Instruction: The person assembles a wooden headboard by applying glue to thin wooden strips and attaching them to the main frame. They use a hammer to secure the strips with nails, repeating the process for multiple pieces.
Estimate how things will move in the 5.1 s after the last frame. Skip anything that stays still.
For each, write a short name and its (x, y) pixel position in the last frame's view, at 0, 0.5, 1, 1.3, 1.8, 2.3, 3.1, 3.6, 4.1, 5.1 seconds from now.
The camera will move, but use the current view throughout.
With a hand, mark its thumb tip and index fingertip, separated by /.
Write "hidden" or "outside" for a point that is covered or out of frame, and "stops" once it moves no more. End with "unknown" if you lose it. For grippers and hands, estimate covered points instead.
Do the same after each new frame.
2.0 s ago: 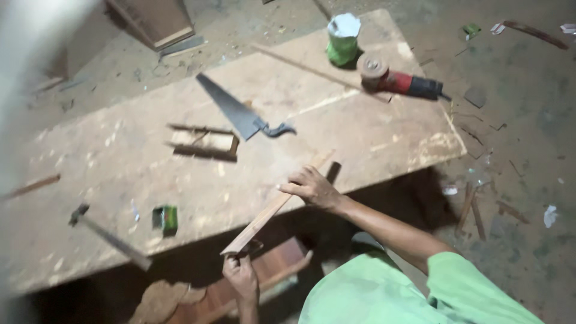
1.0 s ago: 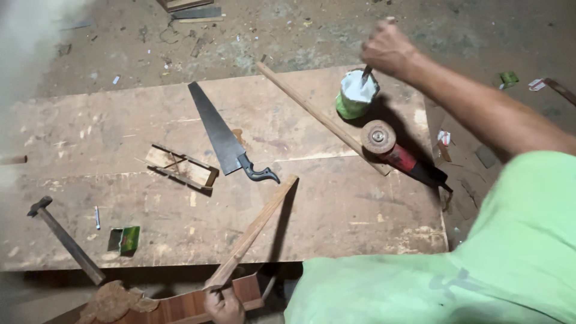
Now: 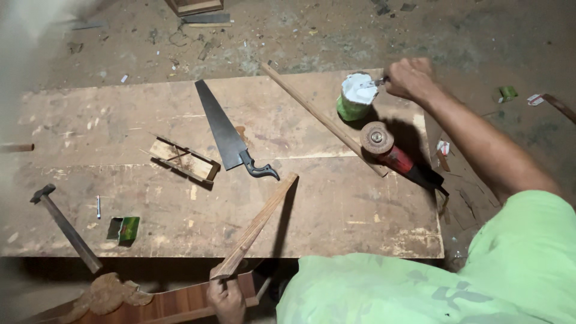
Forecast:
thin wooden trim strip: (257, 225) (261, 230) (271, 239) (270, 248) (267, 250) (262, 253) (263, 249) stops
flat glue applicator stick: (380, 82) (375, 97) (333, 178) (301, 229) (302, 219) (308, 204) (311, 197) (311, 197) (299, 216) (295, 223)
left hand: (231, 269)/(230, 262) (236, 277)/(238, 269) (244, 302)/(247, 288) (242, 317)/(245, 300) (237, 319)/(242, 303) (232, 315)/(236, 305) (229, 315)/(232, 304) (229, 313)/(232, 303) (228, 317)/(233, 305) (236, 312)/(239, 301)
right hand: (390, 78)/(399, 85) (386, 98)/(386, 99) (350, 183)/(347, 176) (320, 231)/(316, 221) (322, 222)/(315, 214) (325, 208)/(320, 200) (326, 202)/(321, 195) (327, 205)/(324, 197) (319, 223)/(313, 214) (317, 231)/(310, 220)

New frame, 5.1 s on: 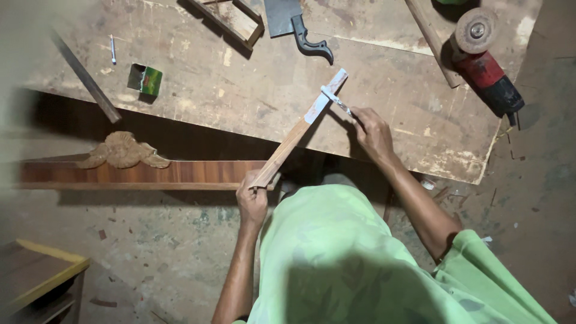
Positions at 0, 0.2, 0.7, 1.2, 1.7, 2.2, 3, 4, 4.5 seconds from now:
thin wooden trim strip: (300, 129) (300, 128) (304, 128) (302, 127) (296, 120) (308, 100) (325, 99) (329, 104) (331, 106)
flat glue applicator stick: (343, 106) (336, 121) (323, 139) (316, 153) outside (480, 1) (470, 14) (347, 126) (349, 131)
left hand: (261, 181)/(266, 172) (262, 180)/(268, 171) (265, 183)/(268, 169) (268, 177)/(269, 168) (261, 170)/(260, 159) (273, 146)/(275, 137) (296, 140)/(294, 127) (306, 146)/(304, 135) (309, 149)/(307, 140)
right hand: (358, 124)/(354, 111) (351, 138)/(345, 124) (338, 155)/(331, 144) (335, 167)/(329, 153) (497, 25)/(495, 10) outside (485, 37)/(481, 25) (365, 141)/(360, 128) (368, 150)/(363, 135)

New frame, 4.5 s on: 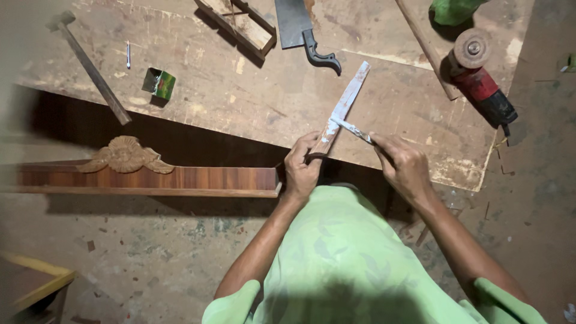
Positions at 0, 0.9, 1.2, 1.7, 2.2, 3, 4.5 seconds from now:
thin wooden trim strip: (342, 109) (343, 109) (334, 105) (330, 105) (328, 107) (316, 121) (235, 181)
flat glue applicator stick: (358, 133) (354, 148) (474, 33) outside outside hidden hidden
left hand: (320, 150)/(318, 141) (318, 152)/(320, 141) (304, 149)/(308, 131) (304, 147)/(305, 131) (302, 147)/(304, 134) (291, 163)/(294, 157) (220, 188)/(213, 172)
right hand: (376, 151)/(371, 137) (382, 160)/(379, 147) (485, 64)/(483, 44) (491, 0)/outside (476, 12)/outside (344, 125)/(356, 106) (242, 187)/(238, 175)

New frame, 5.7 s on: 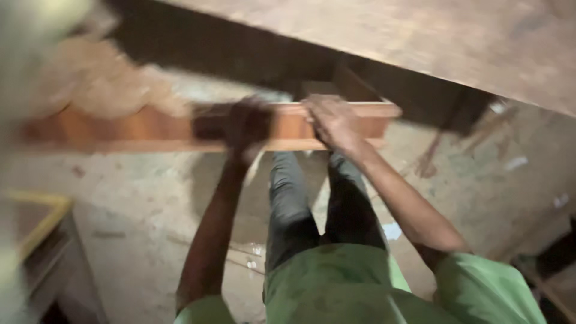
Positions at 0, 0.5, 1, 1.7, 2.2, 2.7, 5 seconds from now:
thin wooden trim strip: (311, 109) (307, 108) (292, 107) (297, 103) (297, 101) (296, 104) (318, 94)
left hand: (243, 111)/(248, 100) (259, 115)/(256, 98) (207, 116)/(218, 93) (217, 111)/(212, 83) (215, 108)/(206, 78) (237, 112)/(226, 83) (381, 117)/(392, 100)
right hand: (311, 118)/(306, 102) (368, 118)/(377, 97) (382, 115)/(385, 99) (379, 111)/(384, 98) (382, 110)/(386, 96) (381, 113)/(384, 99) outside

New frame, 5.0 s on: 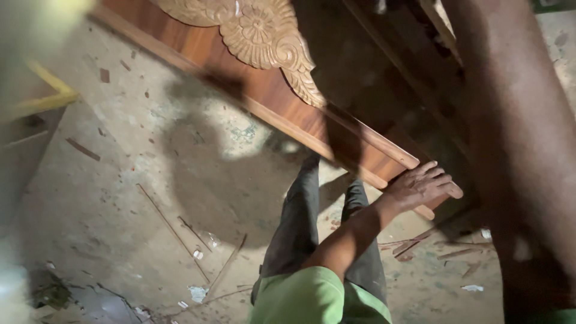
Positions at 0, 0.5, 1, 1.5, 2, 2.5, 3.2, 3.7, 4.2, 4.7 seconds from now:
wooden-handled hammer: hidden (492, 96) (451, 247) (440, 223) (437, 218) (449, 247) (450, 231) (440, 229) (394, 228) (381, 178)
left hand: (434, 198)/(451, 190) (438, 191)/(452, 176) (423, 182)/(446, 170) (421, 182)/(447, 171) (422, 182)/(445, 173) (424, 181)/(444, 171) (421, 179)/(446, 168) (423, 187)/(445, 177) (323, 117)/(331, 94) (329, 115)/(334, 100)
right hand: (397, 21)/outside (489, 145)/(525, 83) (436, 269)/(457, 258) (427, 245)/(445, 235) (423, 246)/(442, 237) (435, 253)/(457, 252) (432, 253)/(455, 248) (422, 251)/(444, 238) (386, 250)/(403, 236) (380, 215)/(397, 197)

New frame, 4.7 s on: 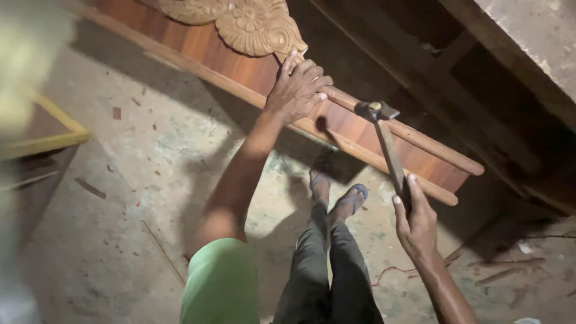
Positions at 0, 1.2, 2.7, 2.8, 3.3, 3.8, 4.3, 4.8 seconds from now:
thin wooden trim strip: (396, 129) (379, 117) (390, 123) (389, 122) (386, 124) (388, 122) (392, 126) (385, 123)
wooden-handled hammer: (390, 155) (422, 170) (380, 132) (389, 121) (386, 97) (398, 100) (365, 136) (398, 180)
left hand: (326, 99)/(329, 81) (327, 96)/(328, 81) (324, 97)/(331, 71) (326, 98)/(329, 77) (326, 98)/(327, 79) (325, 103)/(327, 64) (322, 103)/(325, 57) (324, 102)/(325, 63)
right hand: (396, 197)/(411, 173) (398, 185)/(394, 177) (388, 176)/(396, 149) (395, 163)/(405, 135) (423, 124)/(413, 95) (413, 148)/(419, 116) (384, 178)/(384, 152) (398, 189)/(402, 164)

